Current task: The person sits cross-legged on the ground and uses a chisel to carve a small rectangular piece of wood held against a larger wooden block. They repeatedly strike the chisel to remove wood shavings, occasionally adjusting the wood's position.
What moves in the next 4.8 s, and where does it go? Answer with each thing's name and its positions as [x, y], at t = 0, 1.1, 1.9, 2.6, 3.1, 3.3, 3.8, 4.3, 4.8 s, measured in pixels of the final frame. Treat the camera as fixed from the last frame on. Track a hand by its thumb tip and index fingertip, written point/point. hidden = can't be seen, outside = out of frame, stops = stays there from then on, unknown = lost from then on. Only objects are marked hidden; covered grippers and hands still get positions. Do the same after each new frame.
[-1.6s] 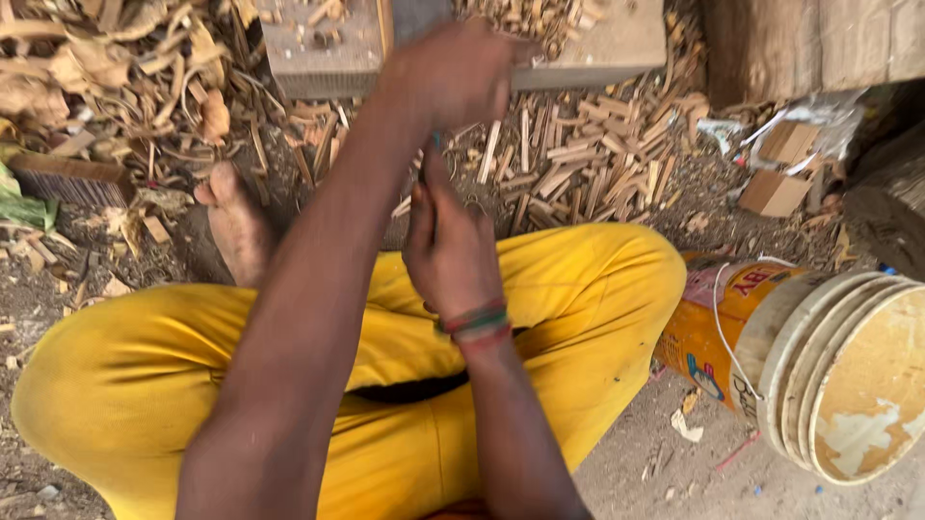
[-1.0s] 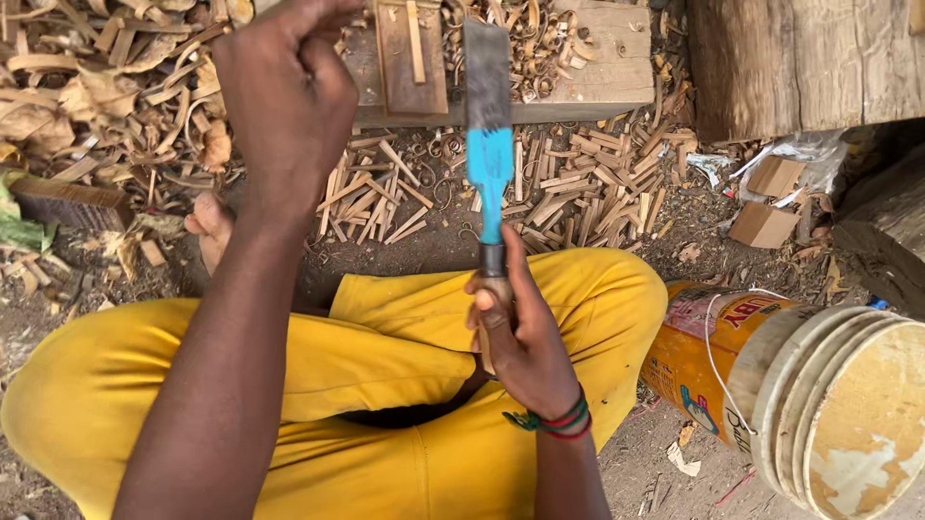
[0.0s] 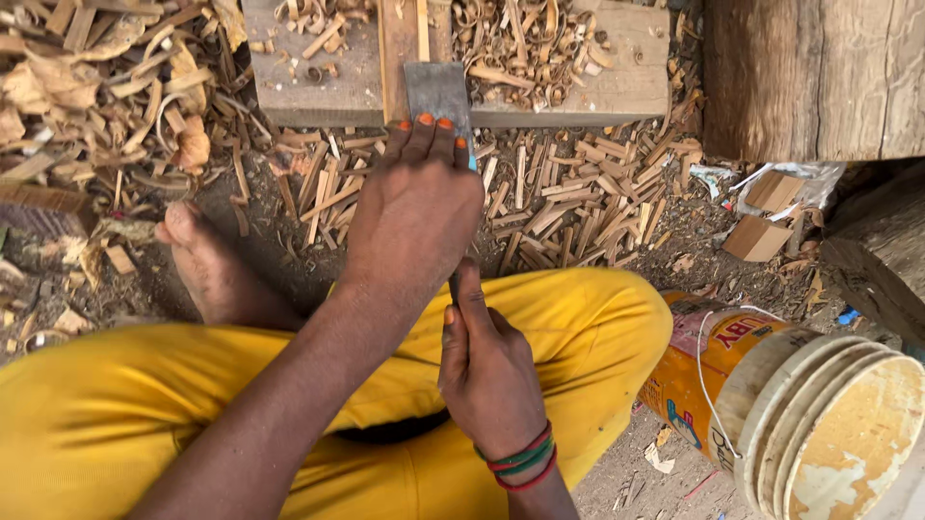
wide chisel with blue neck and wooden handle: [454, 202] [483, 228] [454, 189] [520, 180] [507, 208] [503, 209] [490, 217] [472, 233] [460, 228]
thin small wooden strip: [422, 32] [422, 32] [422, 32] [436, 48] [423, 25] [421, 20] [424, 24] [428, 57] hidden
left hand: [444, 190]/[443, 157] [368, 93]/[395, 43] [443, 156]/[446, 123] [385, 95]/[423, 42] [418, 106]/[442, 71] [413, 103]/[437, 67] [404, 92]/[448, 52] [389, 110]/[438, 2] [399, 115]/[433, 19]
right hand: [450, 316]/[467, 257] [481, 333]/[492, 280] [440, 306]/[454, 247] [497, 280]/[519, 222] [500, 299]/[512, 249] [498, 300]/[508, 252] [477, 316]/[499, 260] [474, 337]/[487, 280] [465, 334]/[480, 280]

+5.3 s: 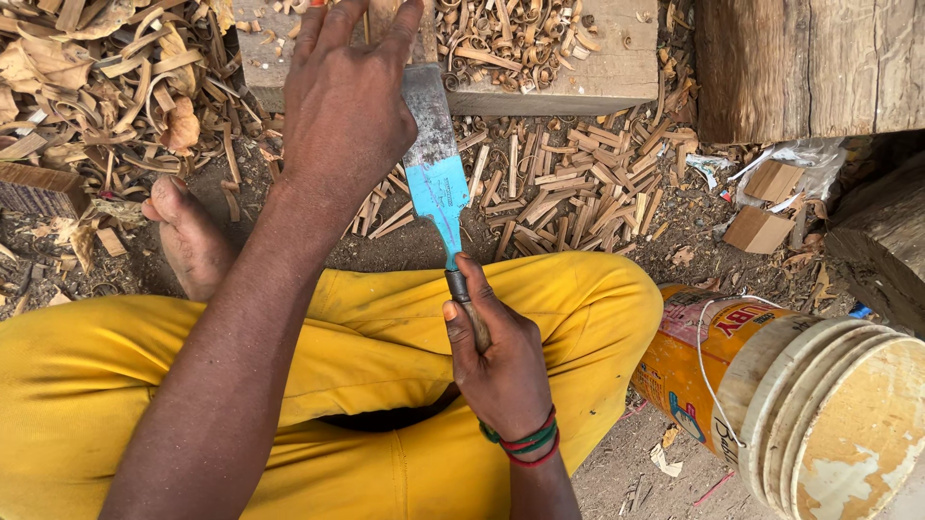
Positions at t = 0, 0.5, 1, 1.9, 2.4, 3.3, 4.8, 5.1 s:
wide chisel with blue neck and wooden handle: [444, 207] [451, 202] [437, 207] [409, 138] [458, 216] [439, 191] [435, 164] [432, 134]
left hand: [380, 94]/outside [366, 85]/outside [378, 97]/[425, 11] [465, 112]/[532, 94] [369, 77]/[402, 32] [413, 146]/[418, 112] [410, 132]/[411, 104] [406, 96]/[406, 54]
right hand: [449, 309]/[460, 263] [464, 297]/[471, 259] [439, 306]/[450, 248] [409, 247]/[429, 189] [454, 318]/[473, 263] [437, 296]/[451, 232] [430, 274]/[447, 211] [413, 244]/[427, 177]

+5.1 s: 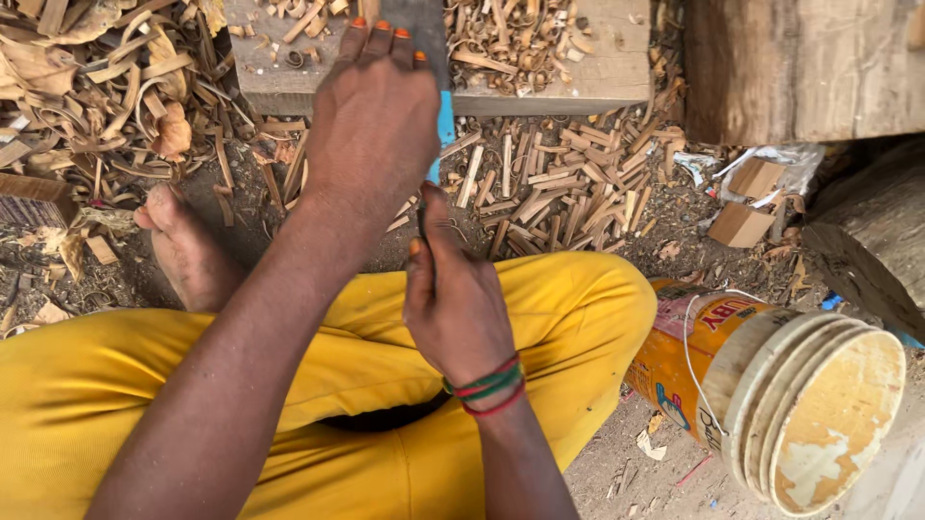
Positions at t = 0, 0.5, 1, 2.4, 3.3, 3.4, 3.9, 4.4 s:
wide chisel with blue neck and wooden handle: [434, 137] [455, 160] [435, 153] [500, 180] [486, 180] [484, 178] [483, 181] [476, 178]
thin small wooden strip: [400, 12] [400, 12] [400, 12] [399, 12] outside outside [402, 1] [412, 17]
left hand: [406, 100]/[406, 57] [350, 99]/[395, 54] [378, 107]/[401, 71] [366, 34]/[385, 28] [400, 49]/[394, 29] [407, 57]/[401, 37] [378, 75]/[407, 20] [409, 88]/[396, 10]
right hand: [418, 248]/[431, 181] [451, 263]/[466, 204] [432, 255]/[437, 198] [482, 269]/[501, 220] [471, 272]/[489, 223] [470, 270]/[488, 221] [471, 271]/[484, 221] [467, 268]/[481, 220]

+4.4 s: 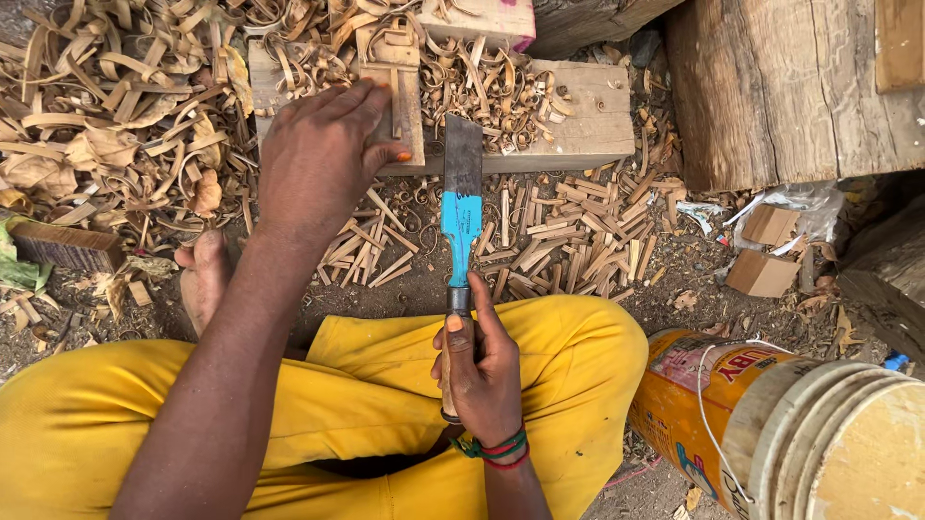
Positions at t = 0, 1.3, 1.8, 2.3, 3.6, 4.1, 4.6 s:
wide chisel with blue neck and wooden handle: [461, 235] [456, 243] [452, 241] [455, 244] [441, 257] [420, 254] [422, 246]
thin small wooden strip: [395, 103] [394, 89] stops
left hand: [398, 160]/[384, 97] [382, 145]/[399, 110] [384, 152]/[403, 111] [368, 143]/[391, 114] [386, 156]/[393, 110] [366, 163]/[387, 108] [372, 161]/[389, 110]
right hand: [452, 321]/[470, 274] [449, 329]/[466, 285] [445, 329]/[465, 284] [447, 334]/[467, 287] [436, 356]/[456, 298] [420, 356]/[438, 297] [424, 351]/[441, 288]

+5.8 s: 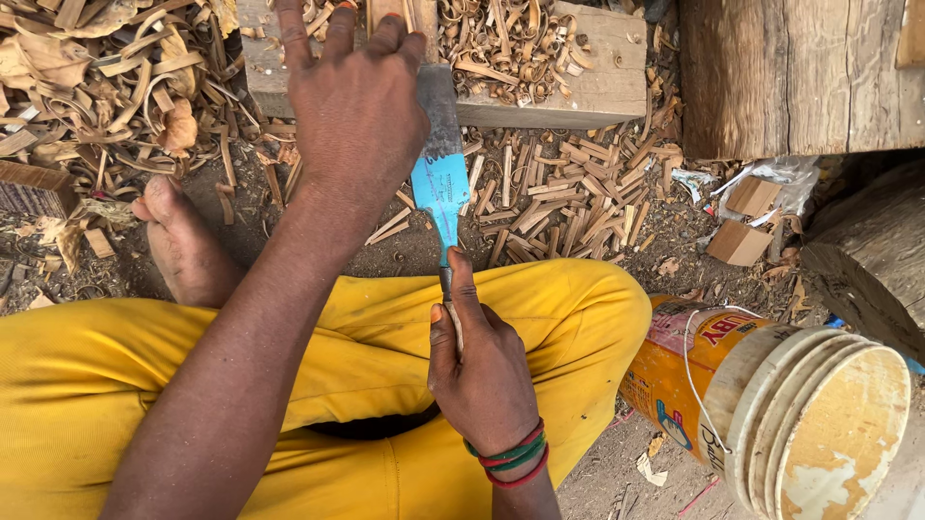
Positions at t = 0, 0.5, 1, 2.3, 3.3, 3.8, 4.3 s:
wide chisel with blue neck and wooden handle: [444, 202] [431, 169] [446, 154] [437, 182] [470, 218] [431, 191] [418, 149]
left hand: [383, 78]/[407, 42] [419, 142]/[407, 102] [366, 84]/[397, 34] [414, 136]/[414, 112] [359, 82]/[383, 41] [417, 145]/[414, 110] [408, 101]/[412, 63]
right hand: [437, 313]/[458, 246] [424, 283]/[449, 218] [431, 264]/[456, 204] [428, 290]/[447, 227] [462, 321]/[481, 266] [422, 305]/[440, 239] [407, 265]/[424, 197]

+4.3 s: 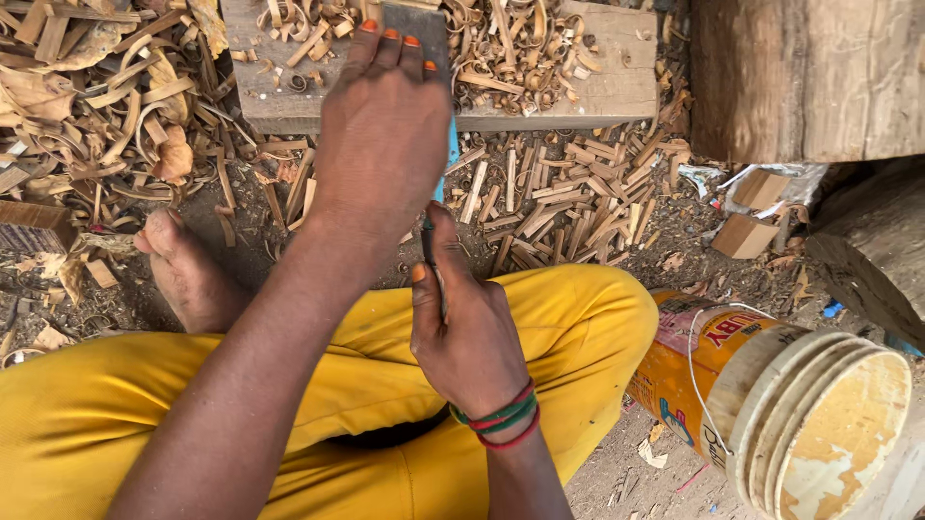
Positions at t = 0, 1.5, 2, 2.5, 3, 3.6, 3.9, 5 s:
wide chisel with blue neck and wooden handle: [431, 156] [479, 227] [475, 229] [466, 227] [459, 224] [448, 141] [441, 139] [447, 184]
thin small wooden strip: hidden [435, 31] [435, 56] [435, 57] [429, 48] stops
left hand: [419, 103]/[424, 62] [398, 92]/[446, 57] [386, 105]/[438, 11] [386, 115]/[431, 19] [442, 162]/[448, 124] [425, 104]/[436, 57] [416, 121]/[449, 41] [432, 131]/[431, 95]
right hand: [420, 278]/[437, 208] [475, 319]/[491, 272] [471, 331]/[489, 275] [466, 334]/[484, 275] [454, 339]/[475, 273] [430, 260]/[451, 190] [420, 260]/[444, 192] [442, 299]/[459, 232]

